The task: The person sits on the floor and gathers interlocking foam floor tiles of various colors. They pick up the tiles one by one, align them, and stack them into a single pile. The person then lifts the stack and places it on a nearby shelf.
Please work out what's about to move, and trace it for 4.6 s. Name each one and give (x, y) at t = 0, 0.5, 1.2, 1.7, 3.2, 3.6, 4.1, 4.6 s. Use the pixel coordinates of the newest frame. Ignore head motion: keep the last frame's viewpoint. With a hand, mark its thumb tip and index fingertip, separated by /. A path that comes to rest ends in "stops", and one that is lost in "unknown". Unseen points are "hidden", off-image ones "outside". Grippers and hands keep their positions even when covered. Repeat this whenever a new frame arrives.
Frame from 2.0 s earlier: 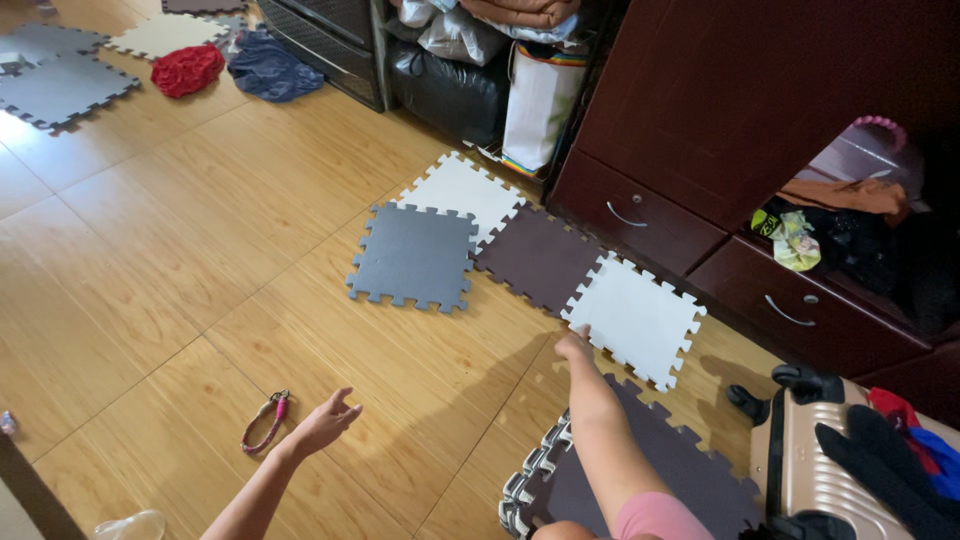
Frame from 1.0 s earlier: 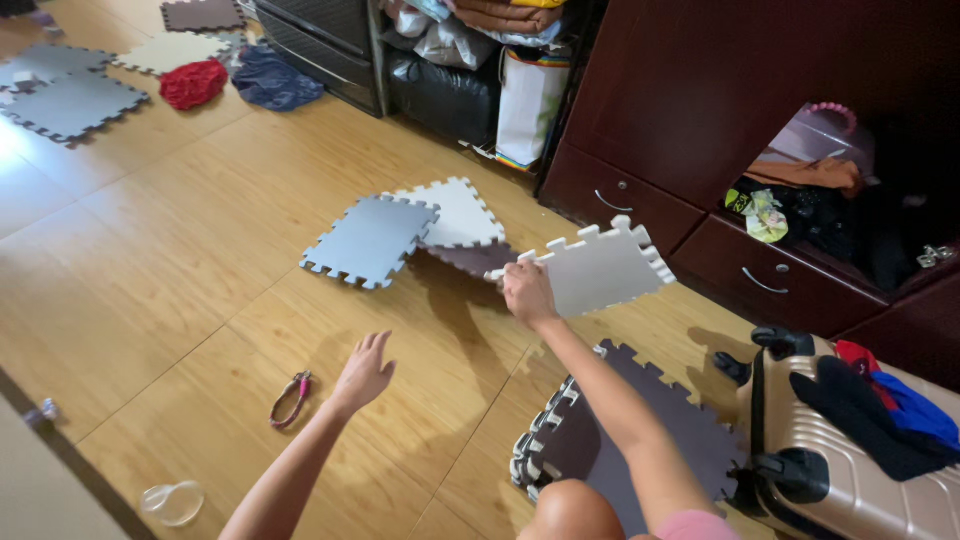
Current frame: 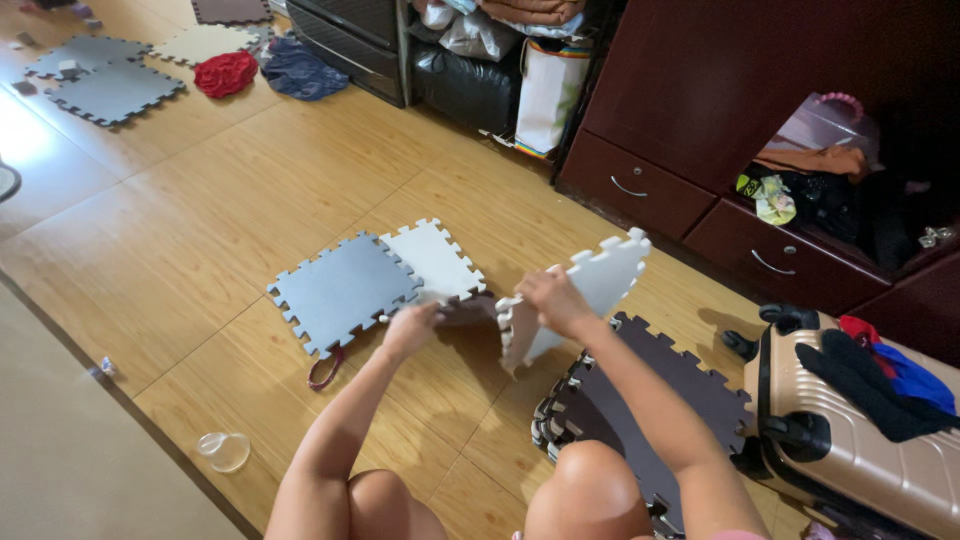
white foam tile: (578, 297) (493, 315) (505, 328) (529, 306) (546, 275) (500, 313) (484, 338) (521, 312)
dark brown foam tile: (466, 310) (461, 263) (509, 259) (557, 248) (619, 225) (543, 236) (506, 252) (587, 269)
white foam tile: (430, 261) (422, 247) (431, 291) (438, 322) (435, 320) (423, 336) hidden hidden
blue-gray foam tile: (345, 293) (333, 310) (331, 330) stops
left hand: (438, 316)/(438, 308) (403, 287)/(406, 282) (413, 281)/(428, 281) (380, 375)/(388, 354) (405, 291)/(401, 275) (412, 294)/(411, 278) (413, 293)/(417, 270) (352, 339)/(360, 345)
right hand: (539, 306)/(518, 294) (540, 279)/(541, 263) (574, 278)/(579, 265) (619, 286)/(620, 263) (627, 292)/(622, 285) (580, 292)/(575, 291) (564, 300)/(559, 290) (592, 296)/(593, 291)

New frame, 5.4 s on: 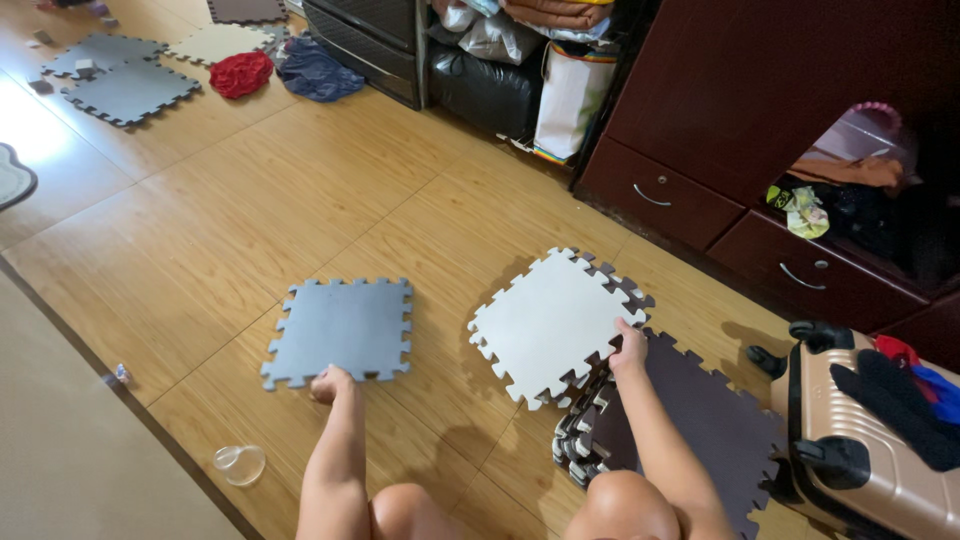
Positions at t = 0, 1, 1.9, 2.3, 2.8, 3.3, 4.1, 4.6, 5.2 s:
white foam tile: (552, 327) (573, 357) hidden hidden hidden hidden hidden hidden hidden
dark brown foam tile: (618, 285) (593, 284) hidden hidden hidden hidden hidden hidden hidden
blue-gray foam tile: (341, 332) (489, 354) (499, 378) (504, 353) (504, 373) (499, 372) (496, 340) (636, 382) (705, 451)
left hand: (336, 371)/(326, 368) (402, 313)/(399, 289) (426, 322)/(410, 306) (432, 331)/(413, 299) (445, 358)/(432, 317) (443, 370)/(441, 345) (429, 307)/(422, 288) (574, 340)/(557, 311) (651, 399)/(632, 368)
right hand: (619, 310)/(620, 309) (607, 315)/(597, 312) (602, 308)/(565, 308) (553, 343)/(563, 313) (554, 364)/(559, 331) (549, 369)/(557, 337) (562, 330)/(572, 308) (701, 396)/(715, 381) (778, 473)/(793, 461)

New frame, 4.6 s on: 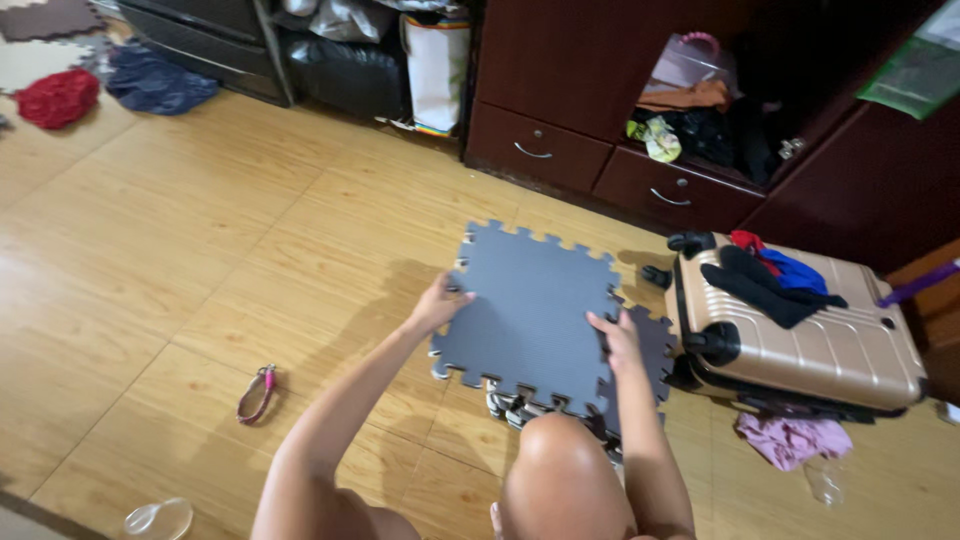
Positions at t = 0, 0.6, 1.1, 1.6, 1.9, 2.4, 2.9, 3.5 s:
blue-gray foam tile: (528, 316) (600, 361) (597, 362) stops
left hand: (472, 296)/(453, 275) (552, 331)/(533, 309) (546, 332)/(524, 323) (541, 326)/(537, 337) (500, 318)/(495, 331) (512, 332)/(537, 350) (486, 343)/(485, 360) (462, 292)/(467, 304)
right hand: (588, 315)/(599, 300) (659, 360)/(670, 348) (652, 360)/(656, 361) (657, 346)/(640, 355) (680, 374)/(654, 395) (653, 383)/(639, 394) (648, 426)/(638, 424) (648, 437)/(625, 432)

